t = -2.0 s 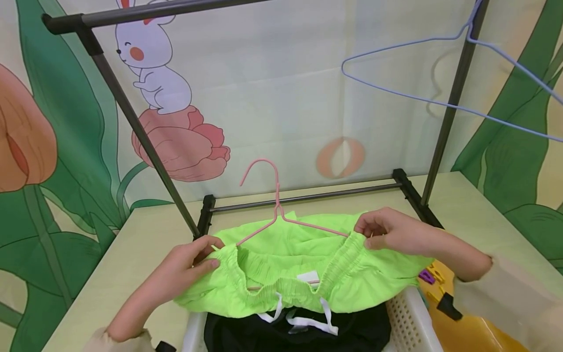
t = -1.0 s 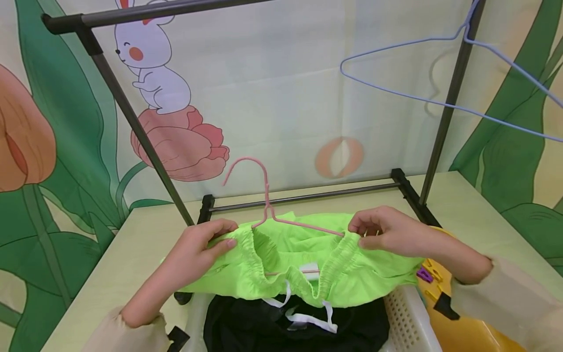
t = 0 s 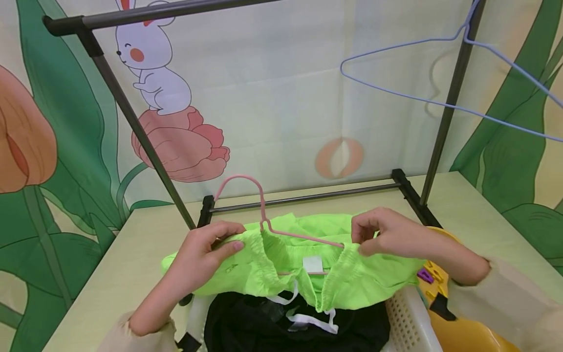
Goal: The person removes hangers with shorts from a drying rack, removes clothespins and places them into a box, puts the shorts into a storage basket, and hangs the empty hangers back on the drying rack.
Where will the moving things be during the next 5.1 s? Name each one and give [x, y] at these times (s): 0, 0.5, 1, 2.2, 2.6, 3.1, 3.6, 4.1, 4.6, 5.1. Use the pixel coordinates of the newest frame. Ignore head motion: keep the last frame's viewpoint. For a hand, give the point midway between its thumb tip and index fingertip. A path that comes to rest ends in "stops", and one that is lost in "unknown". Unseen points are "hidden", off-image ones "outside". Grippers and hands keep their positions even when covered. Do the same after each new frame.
neon green shorts: [296, 261] [296, 261] [296, 260] [299, 257] [301, 261] [302, 266] [303, 271] stops
pink wire hanger: [269, 244] [266, 243] [254, 238] [241, 216] [248, 218] [258, 221] [270, 227] [272, 229] [269, 226] [274, 228]
left hand: [242, 233] [237, 232] [227, 229] [208, 216] [218, 217] [231, 219] [241, 222] [244, 224] stops
right hand: [345, 243] [356, 242] [373, 234] [371, 232] [361, 241] [349, 251] [341, 264] [344, 275] [343, 258] [343, 217]

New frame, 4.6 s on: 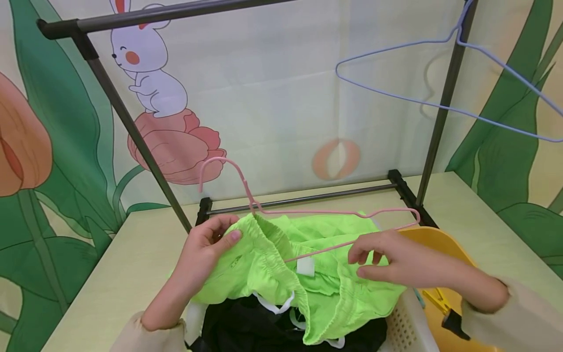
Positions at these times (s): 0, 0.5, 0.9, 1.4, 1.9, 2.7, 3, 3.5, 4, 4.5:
pink wire hanger: [266, 228] [270, 229] [276, 231] [281, 232] [292, 226] [315, 208] [326, 196] [340, 182] [361, 148] [396, 86]
left hand: [240, 223] [244, 224] [249, 225] [253, 225] [251, 224] [239, 230] [234, 233] [229, 239] [221, 250] [216, 255]
right hand: [339, 259] [339, 218] [337, 215] [343, 216] [352, 210] [373, 192] [385, 185] [402, 173] [425, 146] [453, 107]

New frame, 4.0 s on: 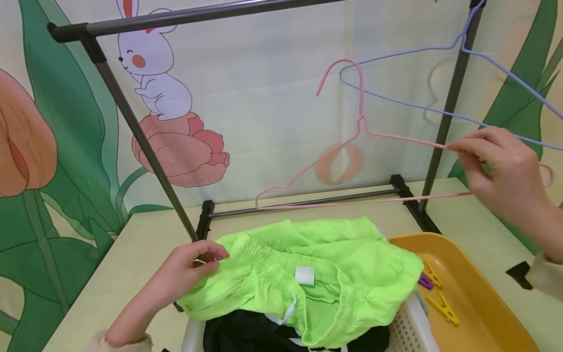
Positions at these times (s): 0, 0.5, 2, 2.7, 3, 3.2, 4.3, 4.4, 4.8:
pink wire hanger: [366, 153] [401, 91] [429, 76] stops
left hand: [224, 253] [218, 258] [211, 269] [204, 251] [203, 251] [203, 251] [243, 268] [246, 272] [252, 285]
right hand: [429, 152] [458, 113] [470, 105] [466, 122] [443, 148] [406, 185] [353, 251] [348, 257] [334, 278]

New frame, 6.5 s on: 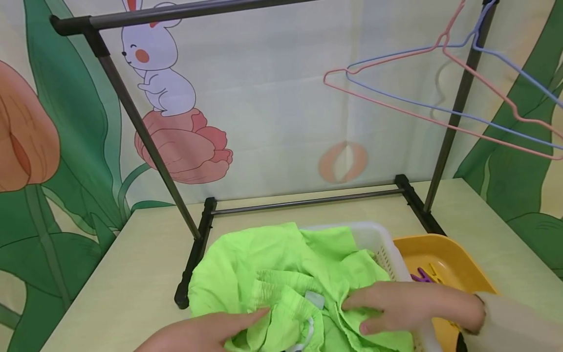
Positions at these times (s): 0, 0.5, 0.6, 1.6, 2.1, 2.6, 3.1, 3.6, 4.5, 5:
neon green shorts: [297, 290] [297, 290] [297, 290] [297, 290] [299, 290] [303, 290] [307, 294] [306, 298] [304, 305] [305, 303]
right hand: [335, 301] [327, 242] [328, 239] [332, 236] [333, 237] [335, 242] [333, 260] [332, 288] [333, 316] [331, 302]

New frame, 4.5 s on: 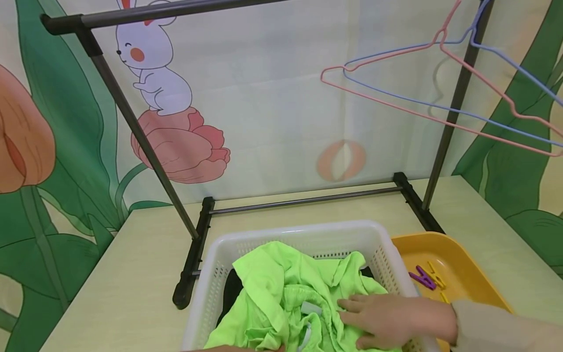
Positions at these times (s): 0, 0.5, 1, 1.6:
right hand: [331, 315] [329, 301] [330, 275] unknown

